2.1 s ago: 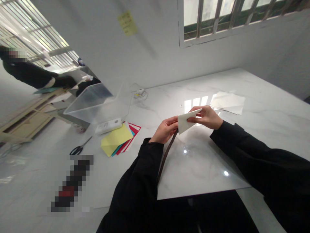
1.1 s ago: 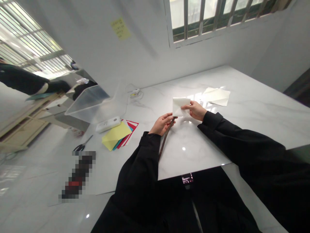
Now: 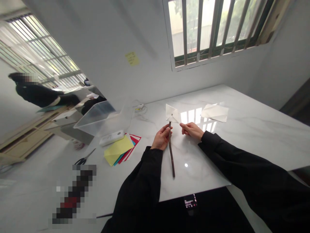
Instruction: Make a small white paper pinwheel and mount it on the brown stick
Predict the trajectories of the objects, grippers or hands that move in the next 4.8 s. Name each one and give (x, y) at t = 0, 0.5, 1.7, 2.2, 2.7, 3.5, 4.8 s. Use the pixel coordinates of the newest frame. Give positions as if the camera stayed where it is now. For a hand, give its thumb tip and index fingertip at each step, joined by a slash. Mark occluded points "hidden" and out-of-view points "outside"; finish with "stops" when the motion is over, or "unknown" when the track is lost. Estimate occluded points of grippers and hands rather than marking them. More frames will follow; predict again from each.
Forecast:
small metal pin: (172, 115) (171, 115) (177, 117) stops
right hand: (180, 124)/(182, 135) (181, 122)/(185, 134) (185, 118)/(187, 117) (186, 117)/(192, 110) (185, 118)/(184, 123) (185, 120)/(185, 117) (187, 116)/(189, 127)

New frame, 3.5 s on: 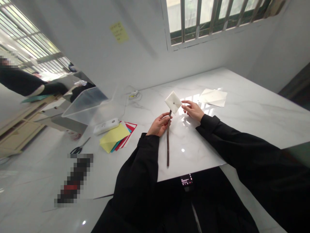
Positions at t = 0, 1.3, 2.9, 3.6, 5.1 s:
right hand: (181, 106)/(181, 103) (183, 102)/(185, 113) unknown

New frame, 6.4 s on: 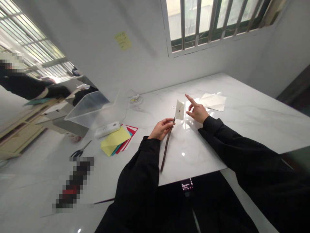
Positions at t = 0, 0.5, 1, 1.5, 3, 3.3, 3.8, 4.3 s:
white folded paper pinwheel: (180, 110) (179, 110) (179, 109) (179, 111) (162, 106) (163, 107) (161, 113) (162, 115)
brown stick: (166, 145) (166, 145) (166, 144) (165, 144) (178, 136) (182, 137) (185, 139) (186, 141)
small metal pin: (180, 110) (179, 111) (179, 110) (179, 111) (161, 107) (163, 108) (161, 113) (162, 115)
left hand: (174, 124)/(173, 120) (173, 124)/(173, 120) (173, 123)/(172, 120) (173, 124)/(173, 120) (168, 119)/(166, 116) (169, 120)/(167, 117) (160, 115)/(159, 112) (160, 115)/(161, 113)
right hand: (189, 113)/(186, 98) (189, 115)/(186, 107) (189, 114)/(186, 108) (189, 114)/(187, 111) (173, 125)/(174, 130) (171, 128)/(172, 133) (174, 135)/(176, 138) (174, 122)/(178, 124)

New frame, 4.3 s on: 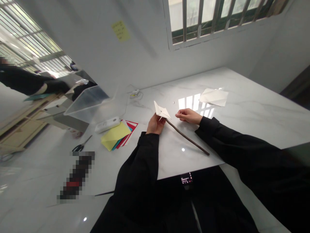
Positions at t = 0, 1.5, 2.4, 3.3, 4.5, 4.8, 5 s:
white folded paper pinwheel: (161, 111) (167, 108) (165, 112) (166, 114) (164, 112) (167, 114) (166, 112)
small metal pin: (161, 111) (168, 108) (167, 113) (168, 113) (174, 105) hidden hidden
left hand: (159, 110)/(160, 108) (158, 110)/(160, 110) (167, 113)/(166, 112) (168, 113)/(167, 112) (160, 111)/(157, 107) (166, 113)/(164, 109) (163, 109)/(163, 111)
right hand: (174, 117)/(178, 120) (174, 109)/(174, 105) (168, 114)/(168, 111) (169, 114)/(169, 114) (175, 106)/(174, 106) (170, 108)/(172, 106) (172, 113)/(171, 110)

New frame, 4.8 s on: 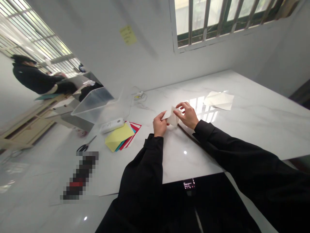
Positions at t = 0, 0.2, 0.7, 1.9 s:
left hand: (170, 115)/(168, 111) (167, 111)/(167, 113) (167, 116)/(163, 110) (167, 115)/(163, 107)
right hand: (175, 111)/(176, 108) (176, 115)/(175, 112) (180, 114)/(173, 108) (182, 107)/(180, 102)

